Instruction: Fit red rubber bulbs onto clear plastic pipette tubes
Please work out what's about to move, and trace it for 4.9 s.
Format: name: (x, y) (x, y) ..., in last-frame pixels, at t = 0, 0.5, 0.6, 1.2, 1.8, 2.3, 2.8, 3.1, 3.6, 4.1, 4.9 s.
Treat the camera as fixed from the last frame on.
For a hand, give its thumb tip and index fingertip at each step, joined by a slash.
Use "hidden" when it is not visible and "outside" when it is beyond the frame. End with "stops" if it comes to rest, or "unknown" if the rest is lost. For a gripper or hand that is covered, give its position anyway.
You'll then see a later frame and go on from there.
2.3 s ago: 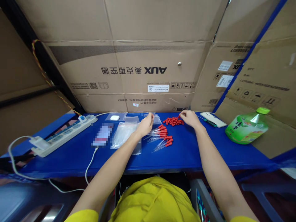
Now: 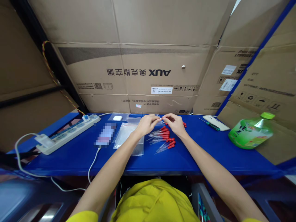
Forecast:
left hand: (161, 119)/(160, 124) (161, 119)/(162, 119) (160, 118)/(162, 119) (161, 120)/(162, 121) (161, 117)/(161, 118) (162, 117)/(161, 117) (161, 119)/(161, 119) stops

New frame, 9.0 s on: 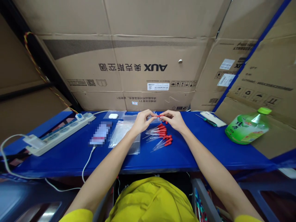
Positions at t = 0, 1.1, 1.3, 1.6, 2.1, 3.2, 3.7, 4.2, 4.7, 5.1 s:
red rubber bulb: (159, 116) (159, 118) (158, 119) (157, 119) (156, 122) (160, 125) stops
clear plastic pipette tube: (153, 117) (152, 119) (152, 119) (151, 120) (150, 124) (152, 127) stops
red rubber bulb: hidden hidden hidden hidden hidden hidden hidden (182, 118) (182, 110) (162, 113)
left hand: (158, 117)/(156, 118) (158, 120)/(156, 121) (158, 121)/(155, 122) (155, 119)/(154, 121) (153, 123)/(152, 125) (155, 119)/(155, 116) (152, 118)/(154, 117) (155, 117)/(155, 119) (154, 116)/(153, 120) (153, 113)/(154, 119)
right hand: (160, 118)/(160, 116) (159, 120)/(159, 119) (158, 121)/(158, 120) (160, 118)/(159, 117) (161, 123)/(160, 123) (161, 117)/(161, 117) (173, 112)/(172, 111) (181, 121)/(178, 119) (180, 113)/(179, 112) (161, 117)/(162, 113)

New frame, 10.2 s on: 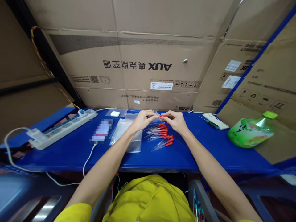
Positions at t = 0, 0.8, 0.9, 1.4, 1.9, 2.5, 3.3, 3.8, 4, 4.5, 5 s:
red rubber bulb: (162, 115) (162, 115) (162, 115) (161, 115) (162, 115) (158, 119) (159, 124) stops
clear plastic pipette tube: (155, 116) (155, 115) (155, 115) (155, 116) (156, 115) (152, 121) (152, 127) stops
left hand: (159, 116)/(160, 118) (159, 115)/(160, 115) (159, 115)/(160, 115) (159, 116)/(160, 116) (161, 115)/(160, 116) (156, 120)/(155, 121) (155, 126)/(155, 125) (156, 125)/(155, 126) (157, 118)/(156, 118) stops
right hand: (161, 118)/(161, 117) (162, 117)/(163, 116) (162, 117)/(163, 116) (162, 117)/(162, 117) (162, 116)/(162, 115) (162, 118)/(161, 116) (164, 122)/(165, 123) (167, 117)/(167, 117) (166, 117)/(166, 117) (162, 119)/(161, 119) (186, 122)/(182, 120)

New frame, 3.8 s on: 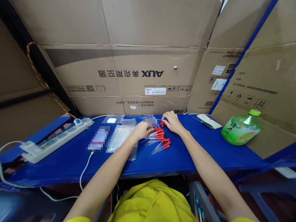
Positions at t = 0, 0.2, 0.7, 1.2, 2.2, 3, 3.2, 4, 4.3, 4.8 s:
red rubber bulb: hidden hidden hidden (180, 123) (184, 113) (181, 118) (181, 118) (157, 116) stops
left hand: (153, 129)/(152, 130) (153, 123)/(152, 122) (154, 124)/(153, 122) (153, 122)/(152, 124) (154, 121)/(154, 122) (154, 122)/(155, 124) (154, 122)/(155, 123) (154, 117)/(156, 120) stops
right hand: (163, 120)/(162, 121) (162, 120)/(162, 121) (157, 123)/(157, 123) (181, 125)/(178, 123) (183, 116)/(183, 115) (178, 121)/(179, 120) (179, 121)/(180, 120) (158, 119)/(158, 118) stops

